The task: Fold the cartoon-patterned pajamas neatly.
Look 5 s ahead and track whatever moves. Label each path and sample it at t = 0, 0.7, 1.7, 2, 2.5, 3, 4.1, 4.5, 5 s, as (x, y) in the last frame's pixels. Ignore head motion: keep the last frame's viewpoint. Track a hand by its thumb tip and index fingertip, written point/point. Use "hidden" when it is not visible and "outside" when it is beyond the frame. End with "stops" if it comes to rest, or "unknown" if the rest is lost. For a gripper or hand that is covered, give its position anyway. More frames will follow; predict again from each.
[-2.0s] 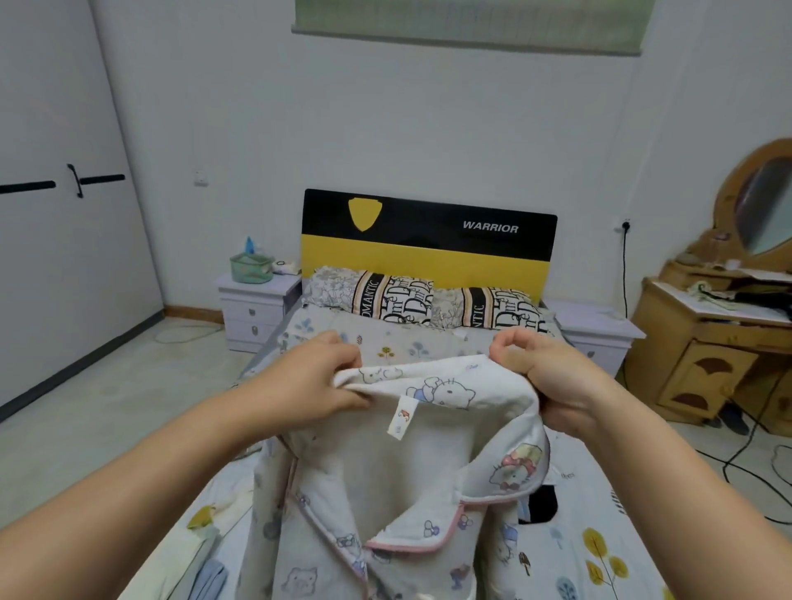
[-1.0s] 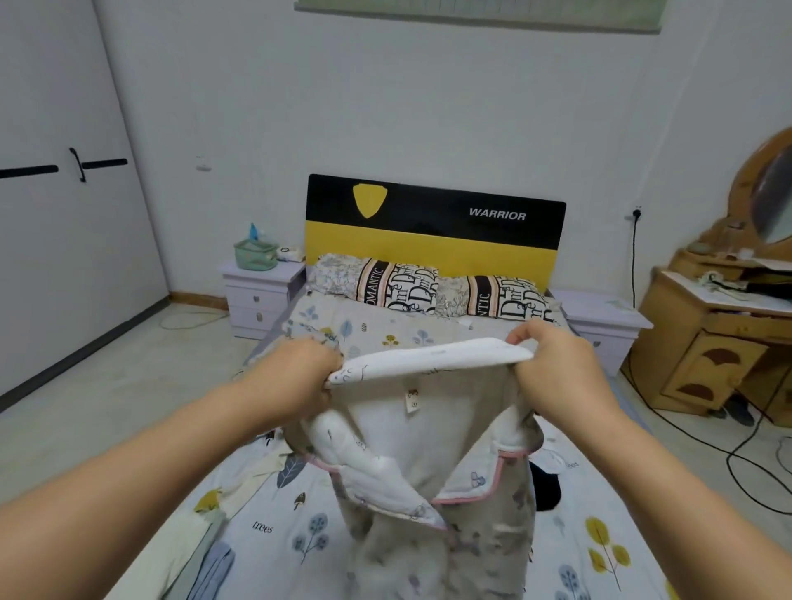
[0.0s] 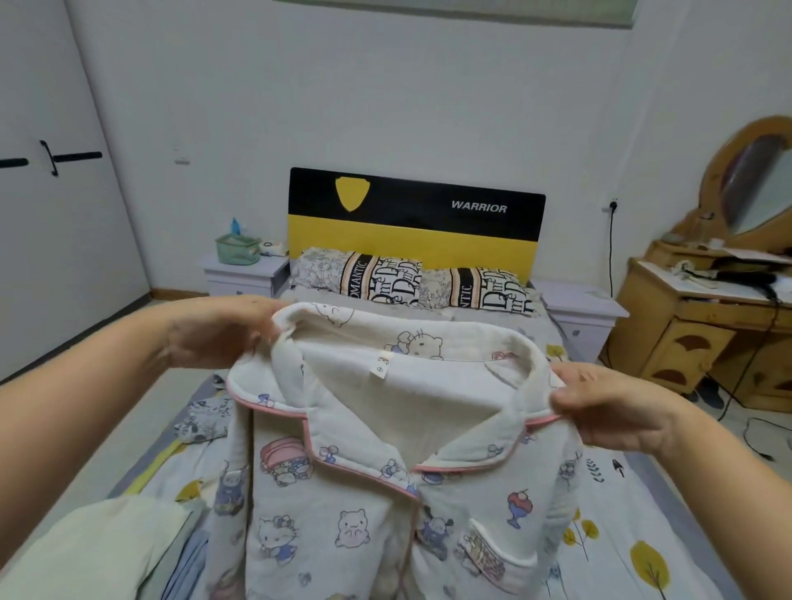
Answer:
cartoon-patterned pajama top: (402, 507) (433, 498) outside outside outside outside outside outside outside
left hand: (285, 357)/(317, 340) (339, 359)/(310, 383) (185, 426)/(137, 478) (270, 497)/(236, 528) (317, 464)/(299, 479) (313, 548)/(283, 540) outside/(298, 580) outside outside
right hand: (534, 407)/(499, 390) (560, 347)/(557, 347) (573, 547)/(575, 538) (480, 552)/(483, 556) (446, 490)/(453, 495) (437, 531)/(455, 525) outside/(421, 587) outside outside

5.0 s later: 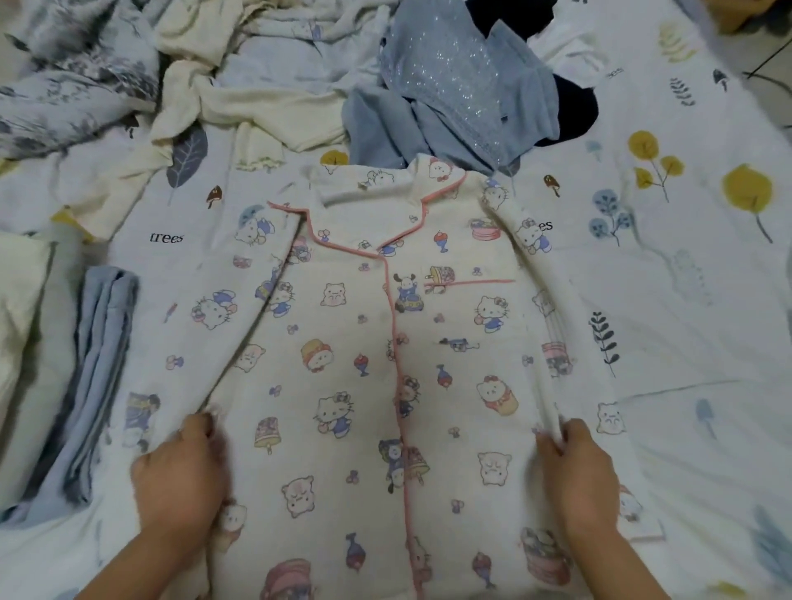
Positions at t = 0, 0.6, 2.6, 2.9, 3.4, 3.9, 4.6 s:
cartoon-patterned pajama top: (390, 396) (392, 384) hidden (381, 343) (372, 338) (370, 342) (376, 349)
left hand: (207, 450)/(202, 448) (367, 438)/(362, 428) unknown
right hand: (543, 431)/(552, 439) (528, 424)/(531, 413) unknown

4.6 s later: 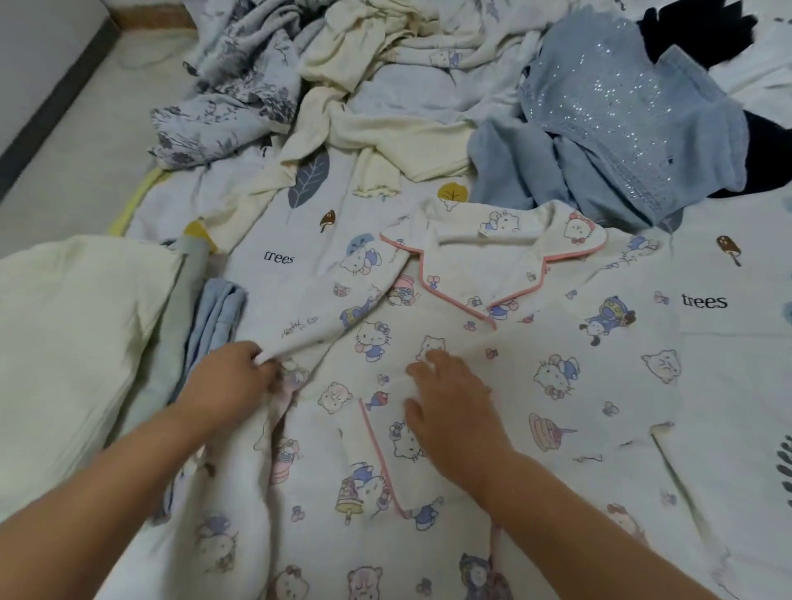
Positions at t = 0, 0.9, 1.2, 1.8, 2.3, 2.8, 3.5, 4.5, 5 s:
cartoon-patterned pajama top: (476, 421) (479, 413) (483, 409) (487, 403) (482, 408) (482, 421) (482, 421) (474, 460) (491, 385)
left hand: (274, 359)/(263, 374) (406, 278)/(433, 271) (418, 299)/(438, 291) (387, 222)/(380, 197) (416, 332)/(401, 275) (474, 356)/(459, 299) (425, 393)/(414, 340) (293, 583)/(292, 582) (287, 290)/(305, 303)
right hand: (402, 389)/(403, 358) (548, 473)/(541, 428) (591, 511)/(586, 500) (664, 477)/(676, 478) (675, 518)/(680, 489) (562, 438)/(579, 378) (556, 495)/(557, 447) outside (727, 349)/(721, 338)

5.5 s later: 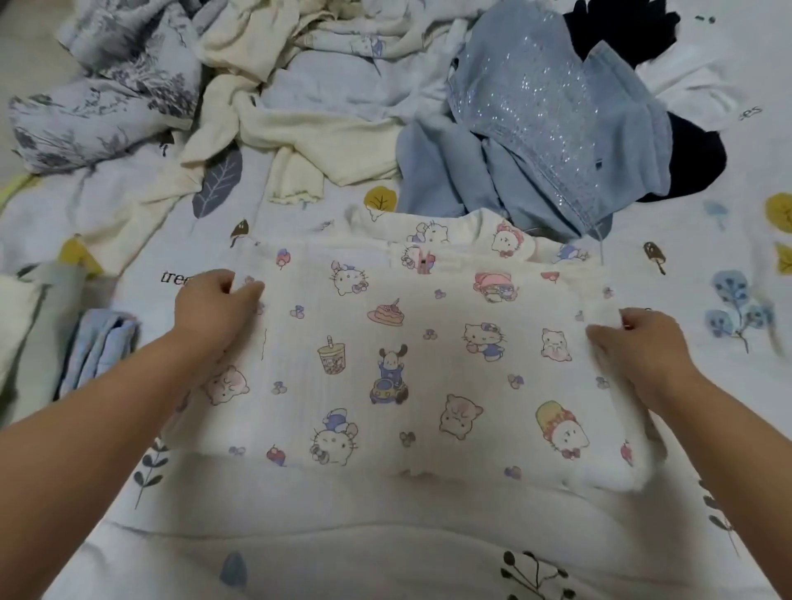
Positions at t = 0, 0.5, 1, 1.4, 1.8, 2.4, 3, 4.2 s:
cartoon-patterned pajama top: (421, 359) (422, 349) (434, 336) (434, 336) (434, 336) (438, 347) (431, 341) (431, 341)
left hand: (253, 274)/(239, 297) (286, 244)/(292, 231) (262, 191)/(229, 155) (343, 308)/(337, 267) (223, 361)/(204, 393) (177, 398)/(184, 418) (291, 348)/(275, 306) (377, 292)/(363, 245)
right hand: (597, 328)/(602, 344) (560, 290)/(581, 257) (606, 240)/(657, 202) (499, 327)/(521, 286) (622, 409)/(667, 416) (642, 431)/(655, 444) (486, 362)/(516, 317) (506, 311)/(526, 274)

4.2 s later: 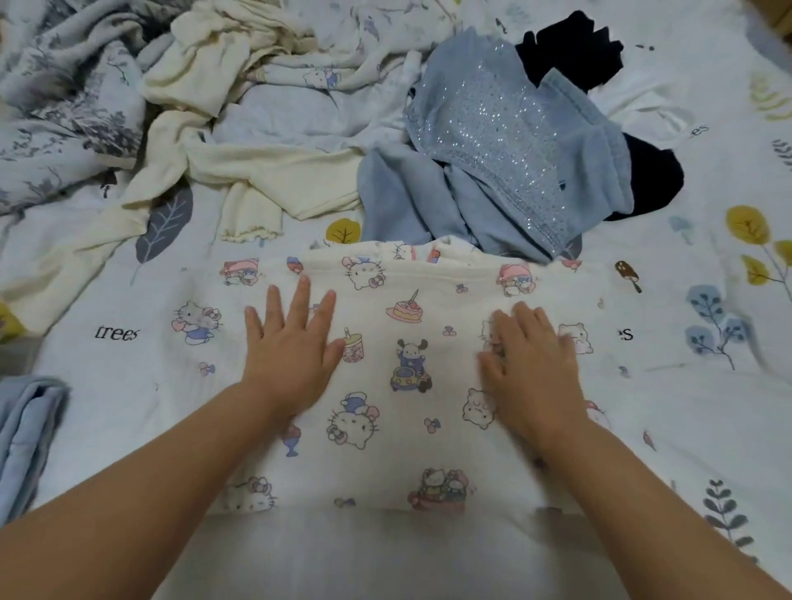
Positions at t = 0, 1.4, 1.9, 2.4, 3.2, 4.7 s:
cartoon-patterned pajama top: (402, 377) (268, 367) (284, 371) (284, 371) (269, 417) outside
left hand: (343, 331)/(325, 281) (212, 361)/(178, 325) (277, 325)/(270, 278) (250, 396)/(240, 339) (211, 397)/(213, 357) outside
right hand: (483, 343)/(499, 301) (204, 447)/(219, 382) (270, 414)/(308, 349) (264, 439)/(302, 369) (313, 404)/(323, 355) outside

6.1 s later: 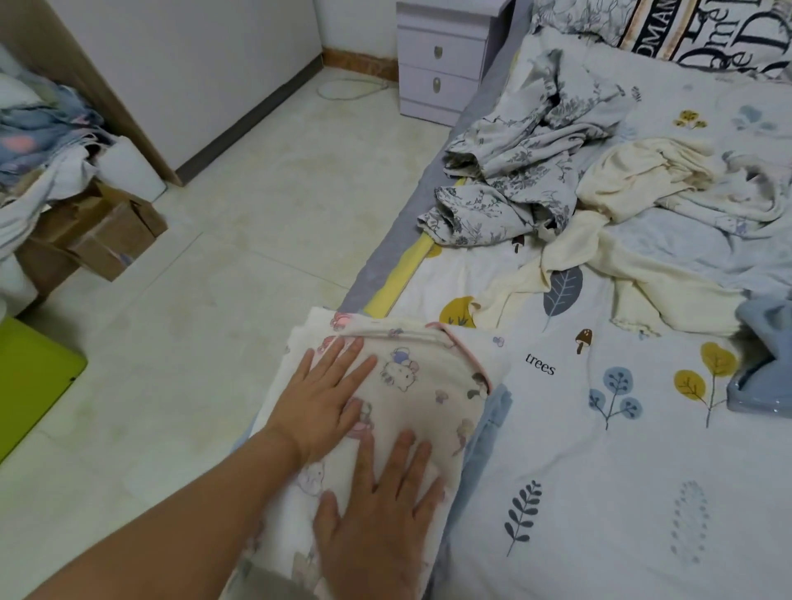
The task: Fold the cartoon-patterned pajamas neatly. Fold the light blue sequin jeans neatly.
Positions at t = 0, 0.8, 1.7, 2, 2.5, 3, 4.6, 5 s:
light blue sequin jeans: (767, 353) (767, 353) (767, 353) (767, 353) (767, 353) (767, 353) outside outside
left hand: (358, 395)/(370, 351) (322, 491)/(325, 439) (480, 512)/(467, 542) outside unknown
right hand: (332, 495)/(379, 436) (311, 571)/(363, 496) outside/(552, 585) outside unknown

